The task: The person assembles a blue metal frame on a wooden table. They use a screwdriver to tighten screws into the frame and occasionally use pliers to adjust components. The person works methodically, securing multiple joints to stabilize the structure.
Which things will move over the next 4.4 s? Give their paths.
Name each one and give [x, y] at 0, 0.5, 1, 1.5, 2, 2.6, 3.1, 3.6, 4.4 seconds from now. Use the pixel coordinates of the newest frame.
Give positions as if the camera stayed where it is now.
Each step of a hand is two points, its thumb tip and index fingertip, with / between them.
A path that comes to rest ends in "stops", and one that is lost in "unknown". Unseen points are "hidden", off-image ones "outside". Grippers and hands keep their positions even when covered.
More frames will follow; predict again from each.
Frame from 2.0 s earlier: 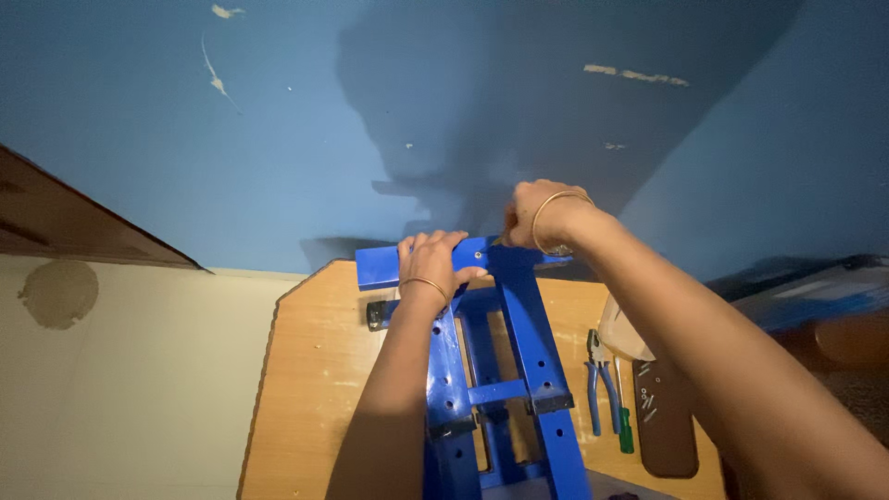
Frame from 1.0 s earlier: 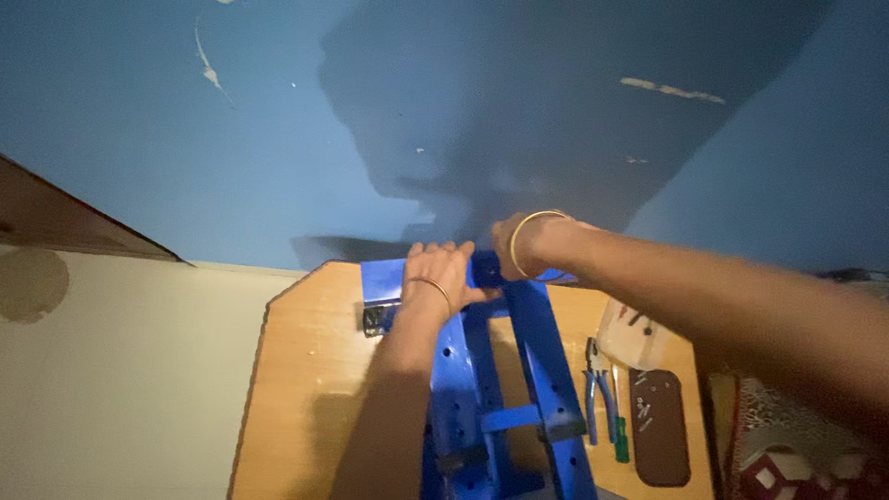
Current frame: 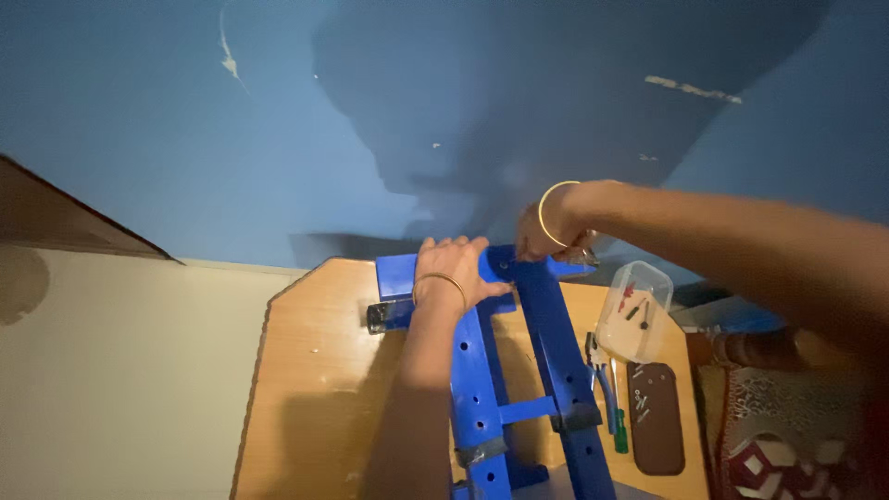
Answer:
right hand: [542, 260]/[536, 265] [549, 261]/[548, 260] [543, 263]/[545, 257] [534, 247]/[542, 242] [536, 255]/[551, 249] [534, 255]/[540, 253] [554, 272]/[554, 264] [544, 258]/[550, 257] [535, 264]/[545, 264]

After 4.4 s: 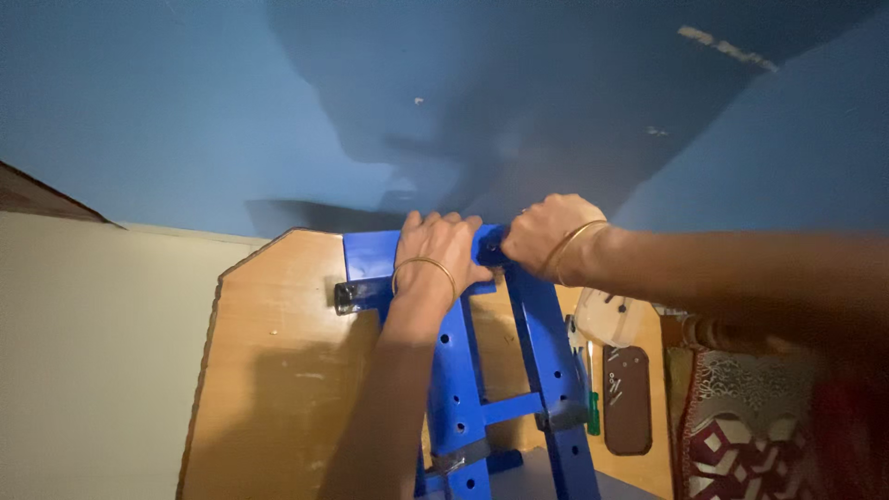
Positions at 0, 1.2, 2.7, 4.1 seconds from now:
left hand: [490, 277]/[472, 234] [591, 331]/[579, 307] [607, 321]/[596, 311] [593, 324]/[588, 305]
right hand: [528, 253]/[539, 253] [557, 319]/[551, 314] [603, 313]/[609, 307] [643, 311]/[630, 307]

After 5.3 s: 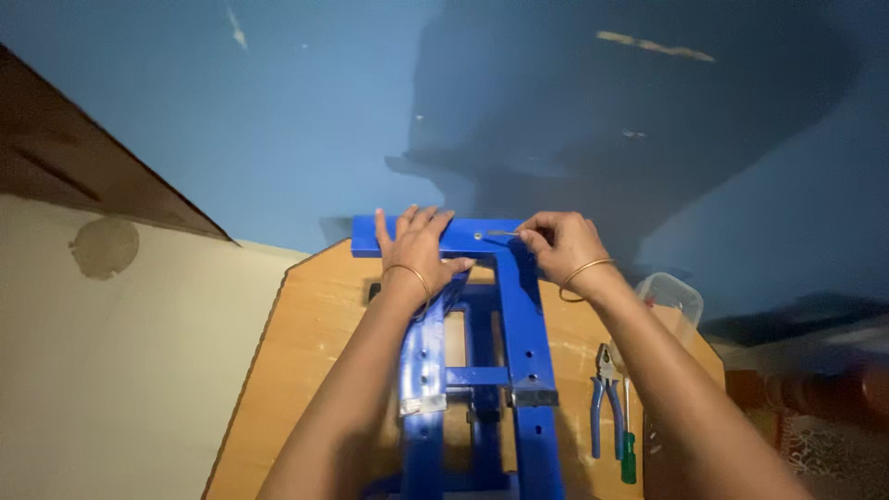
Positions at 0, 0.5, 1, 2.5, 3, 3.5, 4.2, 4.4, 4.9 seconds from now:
thin metal screwdriver bit with black sleeve: [508, 233] [492, 230] [485, 239] hidden [599, 267] [634, 347] [613, 401] [620, 378] [620, 338]
left hand: [469, 265]/[448, 212] [468, 256]/[446, 213] [469, 258]/[447, 215] [466, 257]/[446, 214] [465, 258]/[446, 213] [628, 341]/[627, 329] [603, 403]/[600, 397] [592, 399]/[597, 388] [604, 399]/[605, 372]
right hand: [523, 232]/[522, 233] [492, 234]/[493, 230] [500, 238]/[505, 234] [501, 245]/[506, 237] [596, 263]/[587, 273] [636, 331]/[628, 330] [627, 401]/[621, 398] [643, 387]/[636, 386] [633, 406]/[635, 404]

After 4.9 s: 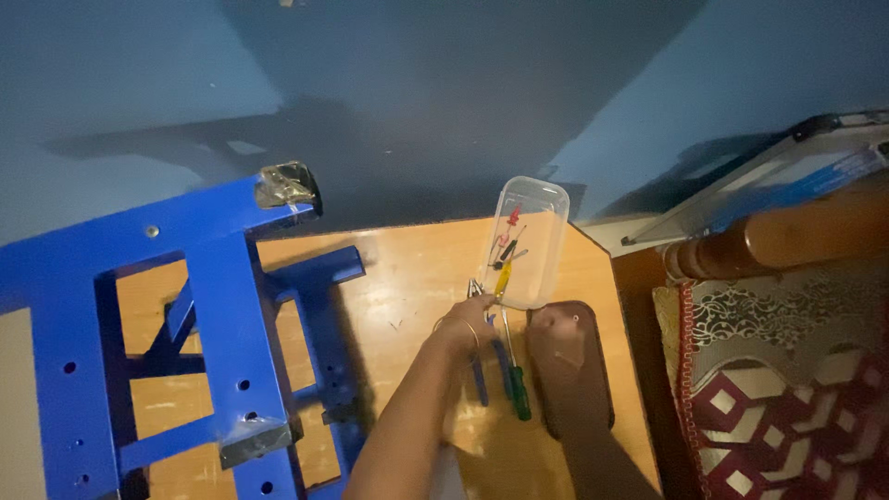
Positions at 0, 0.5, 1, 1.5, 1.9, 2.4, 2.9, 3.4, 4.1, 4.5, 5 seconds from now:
blue metal frame: [174, 392] [174, 392] [174, 392] [174, 392] [169, 416] [214, 412] [208, 400] [208, 400] [205, 400] [197, 392] [199, 395]
green-handled screwdriver: [515, 368] [516, 357] [478, 293] [423, 159] [13, 229] outside outside outside [19, 256] [9, 258] [30, 264]
left hand: [497, 336]/[497, 302] [479, 333]/[476, 322] [477, 308]/[476, 279] [448, 225]/[425, 194] [87, 270]/[93, 225] outside [8, 253]/[21, 288] outside/[21, 252] [38, 274]/[49, 278] [34, 284]/[34, 304] [67, 268]/[53, 298]
right hand: [539, 328]/[544, 323] [508, 349]/[515, 351] [480, 264]/[477, 260] [431, 137]/[423, 123] [217, 202]/[237, 181] [213, 216]/[236, 194] [214, 212]/[237, 193] [212, 211]/[234, 191] [206, 217]/[230, 195] stops

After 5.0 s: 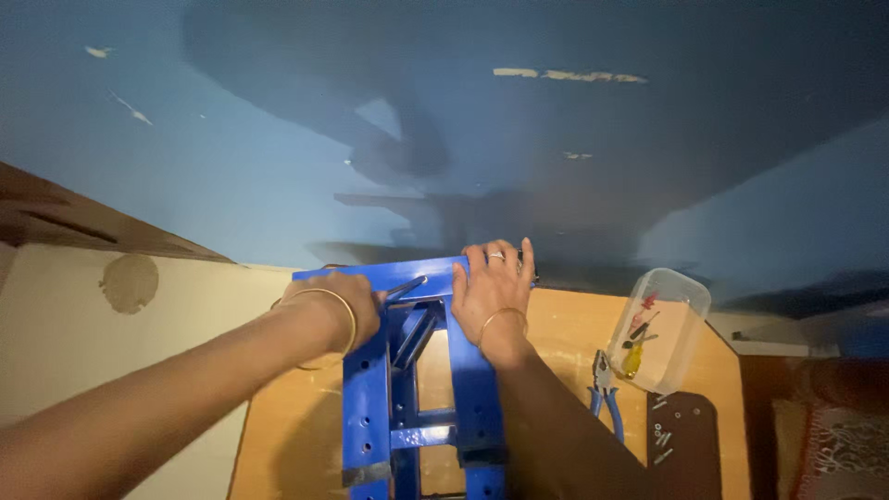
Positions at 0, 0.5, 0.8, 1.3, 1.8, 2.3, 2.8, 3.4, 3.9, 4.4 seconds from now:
blue metal frame: [422, 406] [415, 407] [414, 405] [421, 408] [412, 430] [417, 447] [415, 456] stops
green-handled screwdriver: [381, 297] [387, 297] [370, 303] [365, 348] [418, 302] [474, 292] [470, 298] [465, 288] [462, 283] [454, 285]
left hand: [378, 296]/[353, 310] [369, 315]/[364, 308] [359, 319]/[355, 310] [408, 317]/[392, 348] [424, 291]/[443, 293] [389, 370]/[375, 287] stops
right hand: [453, 267]/[464, 254] [451, 265]/[462, 252] [451, 265]/[462, 252] [451, 266]/[461, 251] [438, 328]/[441, 304] [464, 300]/[483, 285] [462, 303]/[479, 286] [463, 288]/[477, 278] [464, 284]/[475, 283] [456, 291]/[469, 294]

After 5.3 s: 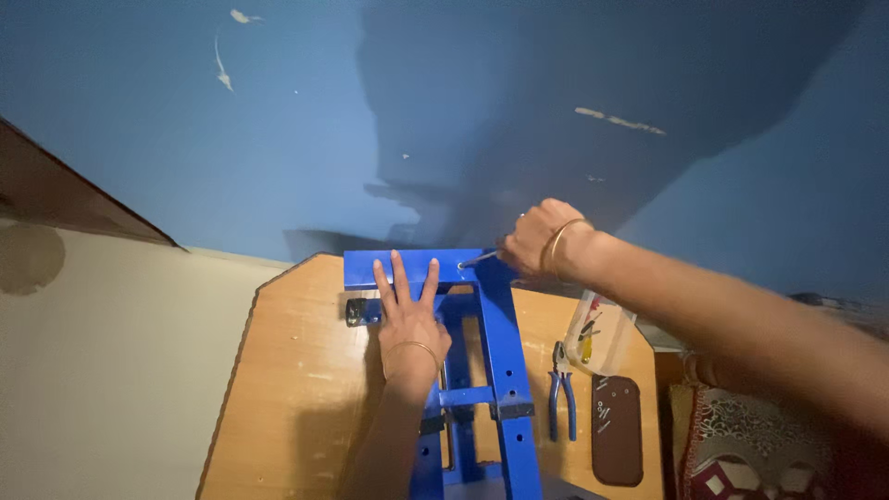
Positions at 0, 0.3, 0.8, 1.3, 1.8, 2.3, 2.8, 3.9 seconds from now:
green-handled screwdriver: [503, 251] [512, 257] [519, 266] [524, 270] [519, 278] [520, 261] [521, 249] [500, 239]
right hand: [520, 260]/[527, 255] [521, 259]/[532, 258] [532, 276]/[522, 274] [520, 265]/[522, 278] [518, 281]/[508, 282] [522, 269]/[508, 269] [530, 257]/[513, 254] [513, 240]/[495, 224]

